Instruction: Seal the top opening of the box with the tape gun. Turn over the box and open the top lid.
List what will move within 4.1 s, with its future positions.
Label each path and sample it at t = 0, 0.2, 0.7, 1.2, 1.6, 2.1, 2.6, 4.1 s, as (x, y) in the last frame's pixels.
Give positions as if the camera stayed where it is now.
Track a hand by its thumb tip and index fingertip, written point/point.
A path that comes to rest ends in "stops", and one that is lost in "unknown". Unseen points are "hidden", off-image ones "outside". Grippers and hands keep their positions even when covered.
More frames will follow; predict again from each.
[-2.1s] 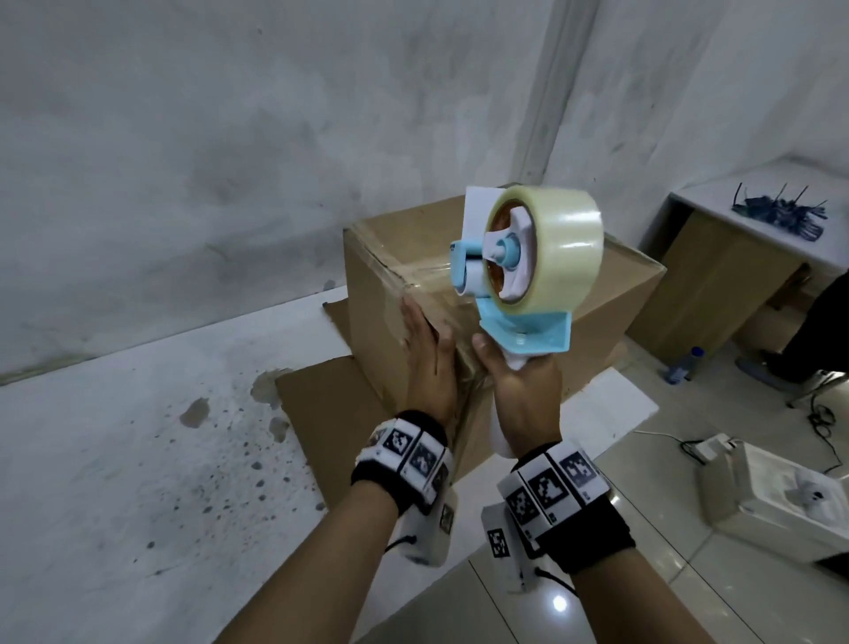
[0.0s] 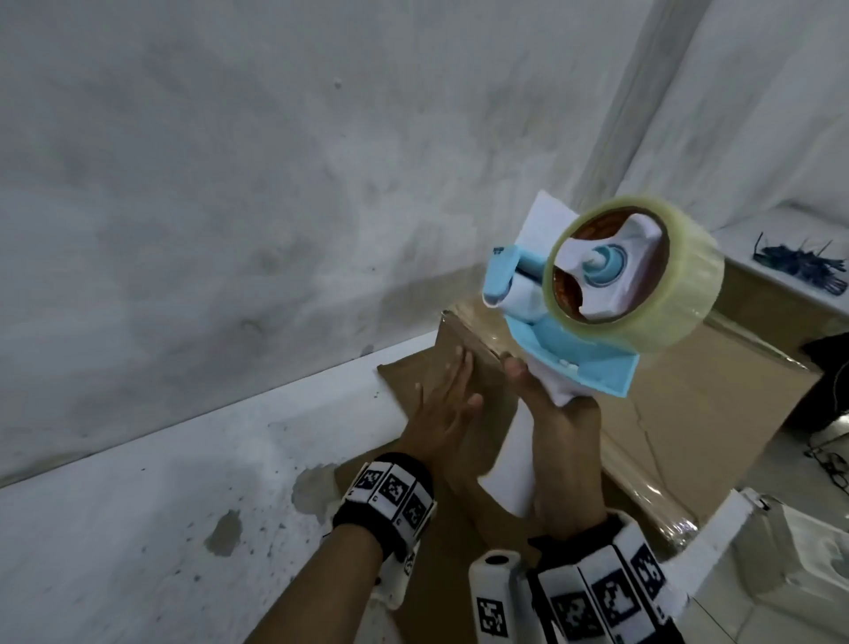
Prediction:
blue and white tape gun: (584, 316) (586, 277) (586, 288) (586, 297) (578, 297) (547, 289) (325, 410) outside
right hand: (507, 360)/(512, 355) (516, 314)/(538, 312) unknown

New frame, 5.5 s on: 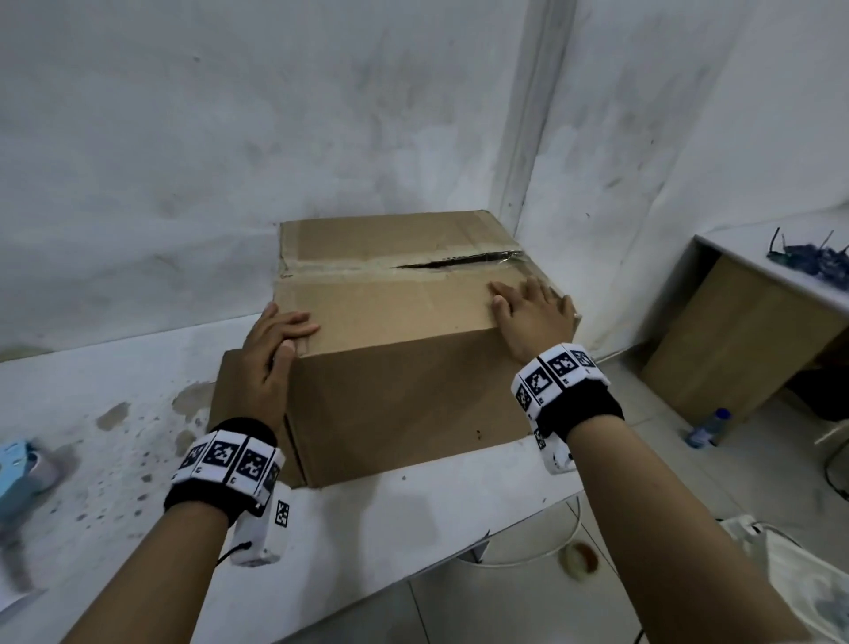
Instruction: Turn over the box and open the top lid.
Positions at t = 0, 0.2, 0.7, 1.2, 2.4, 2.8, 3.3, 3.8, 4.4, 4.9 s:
brown cardboard box: (405, 339) (407, 338) (419, 334) (423, 341) (420, 408) (420, 411) (423, 376) (411, 345) (403, 361) (411, 352)
left hand: (289, 335)/(315, 324) (310, 315)/(313, 316) (355, 353)/(316, 311) (347, 410)/(297, 376) (203, 446)/(252, 402) (216, 419)/(230, 436) (270, 451)/(235, 414) (293, 491)/(231, 438) (301, 503)/(222, 463) (315, 445)/(220, 397)
right hand: (499, 298)/(494, 286) (504, 303)/(507, 292) (529, 311)/(563, 286) (567, 318)/(589, 278) (581, 374)/(597, 331) (584, 321)/(557, 345) (596, 338)/(577, 322) (570, 387)/(574, 339) (534, 435)/(555, 344) (482, 408)/(500, 307)

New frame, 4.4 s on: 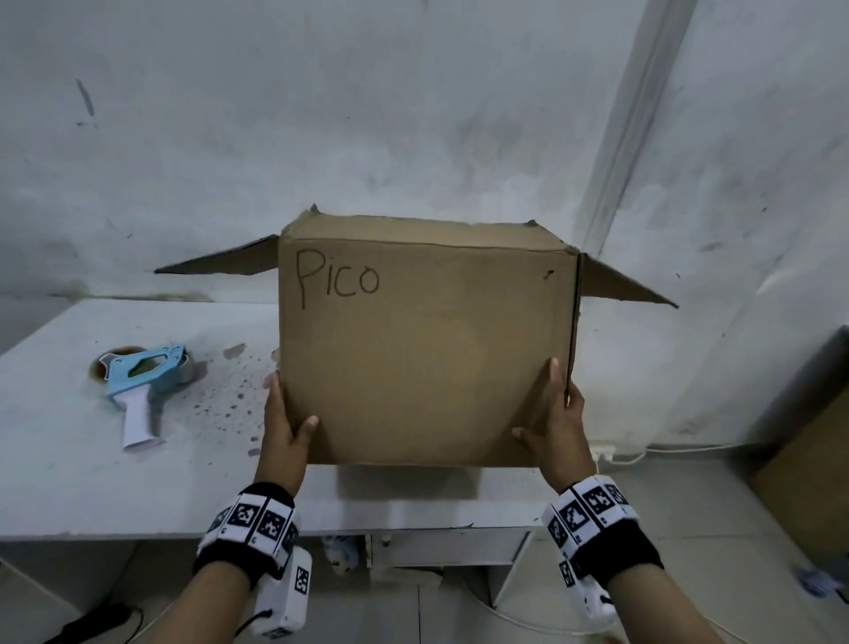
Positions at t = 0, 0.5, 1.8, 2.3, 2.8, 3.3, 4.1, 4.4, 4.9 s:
brown cardboard box: (424, 343) (432, 337) (405, 288) (408, 295) (410, 299) (414, 298) (413, 298) (419, 312) (416, 302)
left hand: (317, 409)/(278, 365) (338, 376)/(289, 324) (363, 297)/(362, 279) (343, 285)/(324, 263) (344, 284)/(315, 258) (327, 276)/(300, 254) (253, 270)/(288, 270) (319, 356)/(305, 315) (363, 300)/(342, 264)
right hand: (516, 430)/(550, 354) (474, 393)/(497, 307) (446, 303)/(447, 288) (474, 284)/(489, 290) (481, 284)/(503, 258) (502, 278)/(535, 245) (567, 291)/(543, 292) (512, 349)/(511, 321) (474, 330)/(472, 294)

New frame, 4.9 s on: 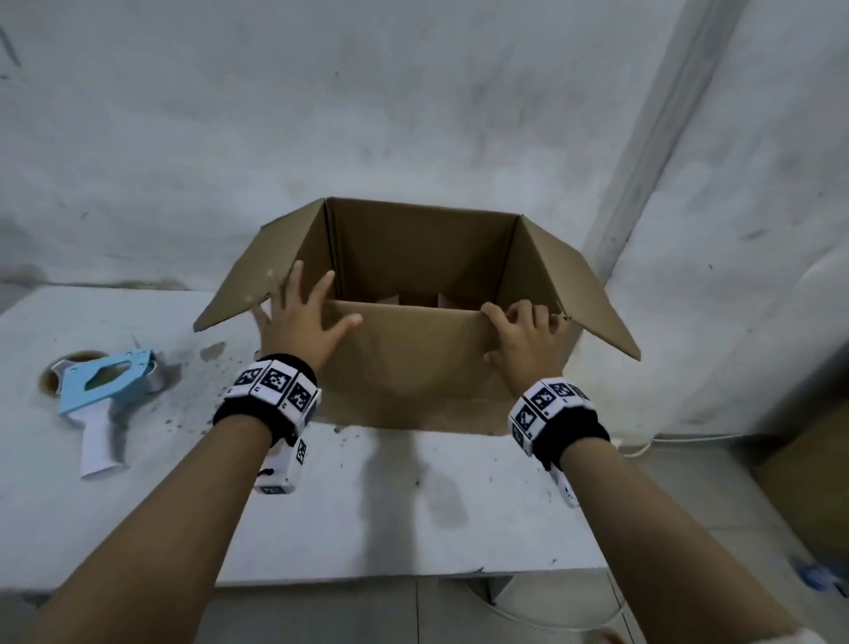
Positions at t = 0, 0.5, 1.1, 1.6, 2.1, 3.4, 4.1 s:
brown cardboard box: (419, 316) (422, 314) (443, 314) (468, 295) (489, 287) (509, 281) (502, 293)
left hand: (355, 315)/(328, 268) (297, 272)/(295, 248) (327, 271)/(332, 258) (367, 248)/(361, 245) (385, 245)/(383, 242) (458, 271)/(408, 231) (429, 307)/(372, 283)
right hand: (488, 349)/(487, 305) (539, 290)/(552, 279) (587, 300)/(593, 290) (605, 276)/(599, 270) (619, 268)/(607, 262) (631, 266)/(615, 269) (599, 307)/(635, 309)

